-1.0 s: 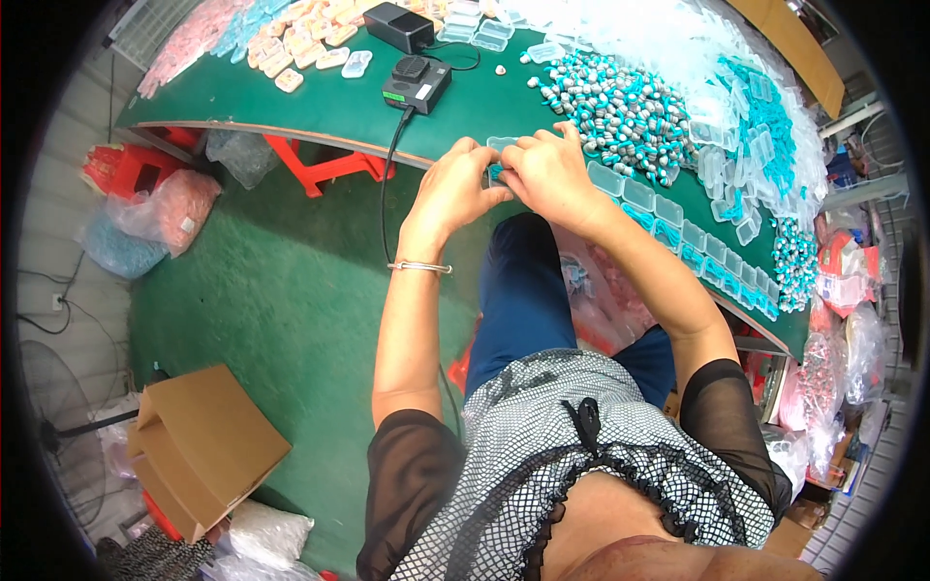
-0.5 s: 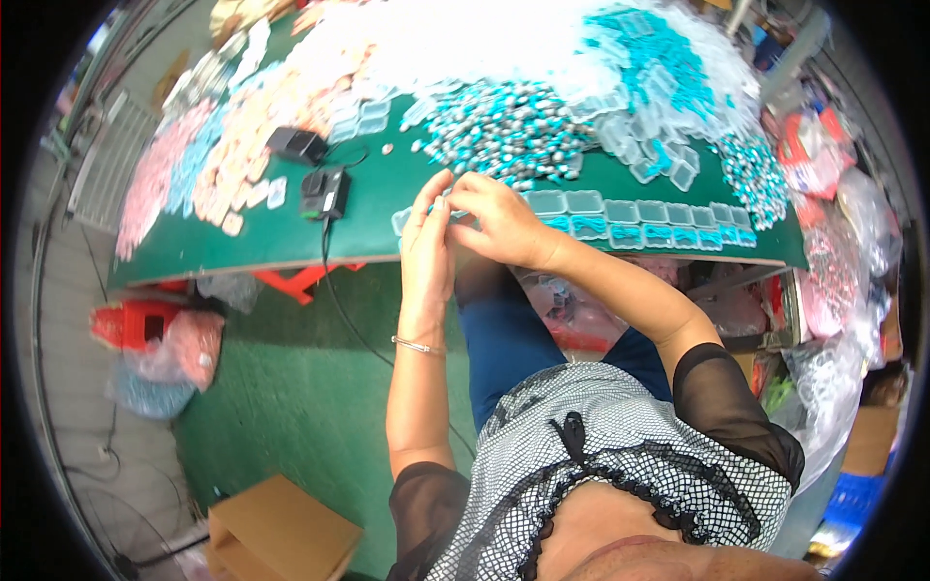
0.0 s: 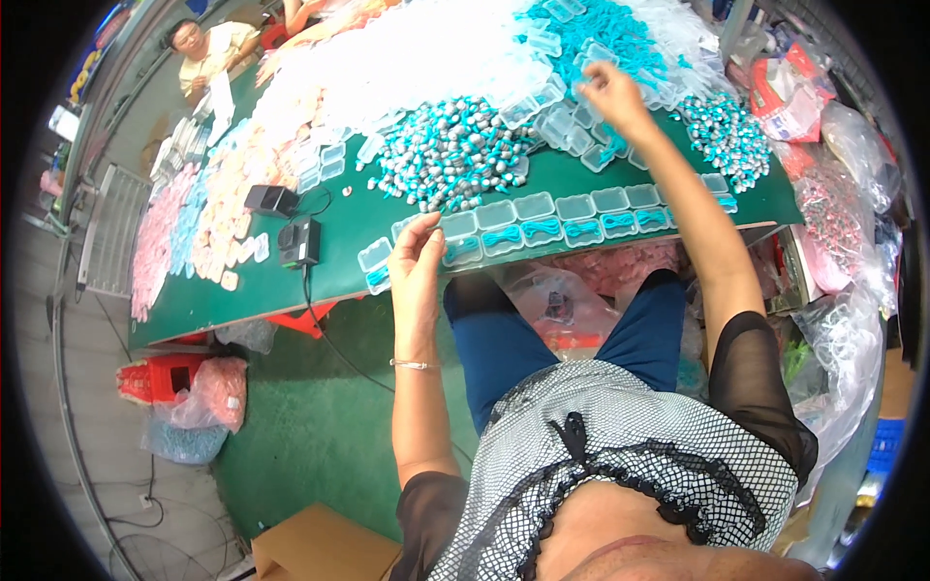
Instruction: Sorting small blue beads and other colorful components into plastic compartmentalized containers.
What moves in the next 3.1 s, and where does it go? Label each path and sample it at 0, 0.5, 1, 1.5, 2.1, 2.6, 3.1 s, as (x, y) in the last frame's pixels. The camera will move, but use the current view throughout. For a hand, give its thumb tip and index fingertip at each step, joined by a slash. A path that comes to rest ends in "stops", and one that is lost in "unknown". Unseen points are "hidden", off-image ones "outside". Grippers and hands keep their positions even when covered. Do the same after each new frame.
small teal plastic piece: hidden hidden hidden hidden (493, 195) (586, 211) (520, 219)
small teal and silver beads: hidden hidden hidden hidden hidden (718, 146) (692, 146)
left hand: (441, 233)/(437, 215) (441, 220)/(438, 208) (463, 209)/(455, 203) (458, 186)/(453, 190) (491, 201)/(490, 190) (582, 217)/(580, 206) (519, 230)/(516, 218)
right hand: (575, 89)/(584, 76) (594, 139)/(590, 134) (630, 183)/(624, 176) (658, 180)/(653, 174) (718, 164)/(715, 161) (713, 165)/(713, 164) (696, 148)/(693, 139)

